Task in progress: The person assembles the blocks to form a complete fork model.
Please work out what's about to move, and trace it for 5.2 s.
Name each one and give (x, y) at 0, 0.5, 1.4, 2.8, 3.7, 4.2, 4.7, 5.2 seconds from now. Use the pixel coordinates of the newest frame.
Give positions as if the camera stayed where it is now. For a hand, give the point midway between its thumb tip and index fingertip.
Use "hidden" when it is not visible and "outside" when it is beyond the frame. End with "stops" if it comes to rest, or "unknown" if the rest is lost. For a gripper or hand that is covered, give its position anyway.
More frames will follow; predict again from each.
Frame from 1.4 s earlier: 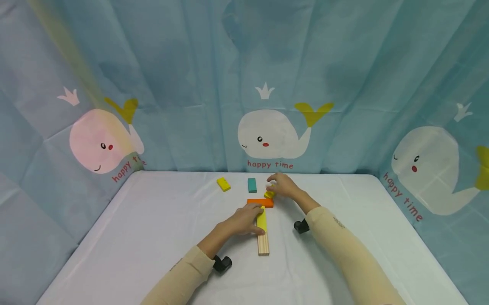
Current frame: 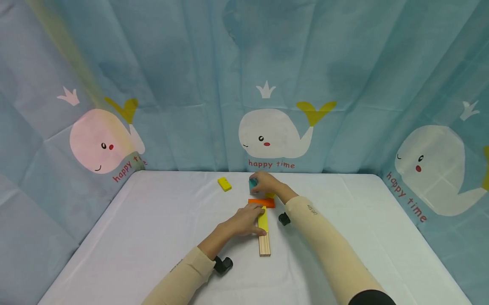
teal rectangular block: (253, 184) (253, 184) (254, 185) (259, 190) stops
right hand: (244, 186) (244, 187) (245, 188) (251, 192) stops

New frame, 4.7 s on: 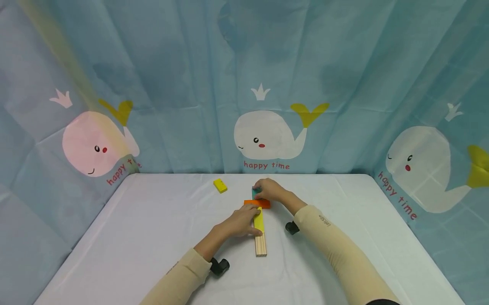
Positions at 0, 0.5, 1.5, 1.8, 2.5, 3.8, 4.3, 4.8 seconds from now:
left hand: (257, 225) (257, 225) (257, 225) (257, 225) (257, 224) (234, 199) (225, 193) (219, 189)
right hand: (248, 194) (248, 194) (248, 194) (249, 195) (251, 199) (252, 212) (253, 220) (252, 224)

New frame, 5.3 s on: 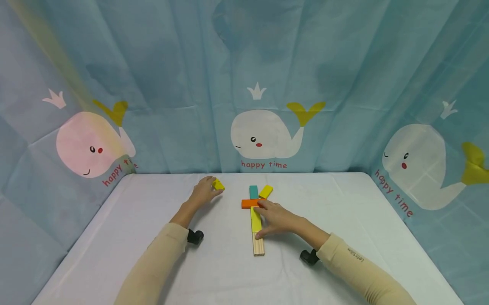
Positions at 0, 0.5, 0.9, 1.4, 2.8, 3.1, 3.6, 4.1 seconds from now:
short yellow block: (218, 185) (218, 184) (218, 185) (218, 185) (225, 186) (230, 186) (235, 188) (241, 188)
left hand: (213, 186) (212, 185) (214, 186) (213, 186) (222, 187) (226, 188) (232, 190) (238, 190)

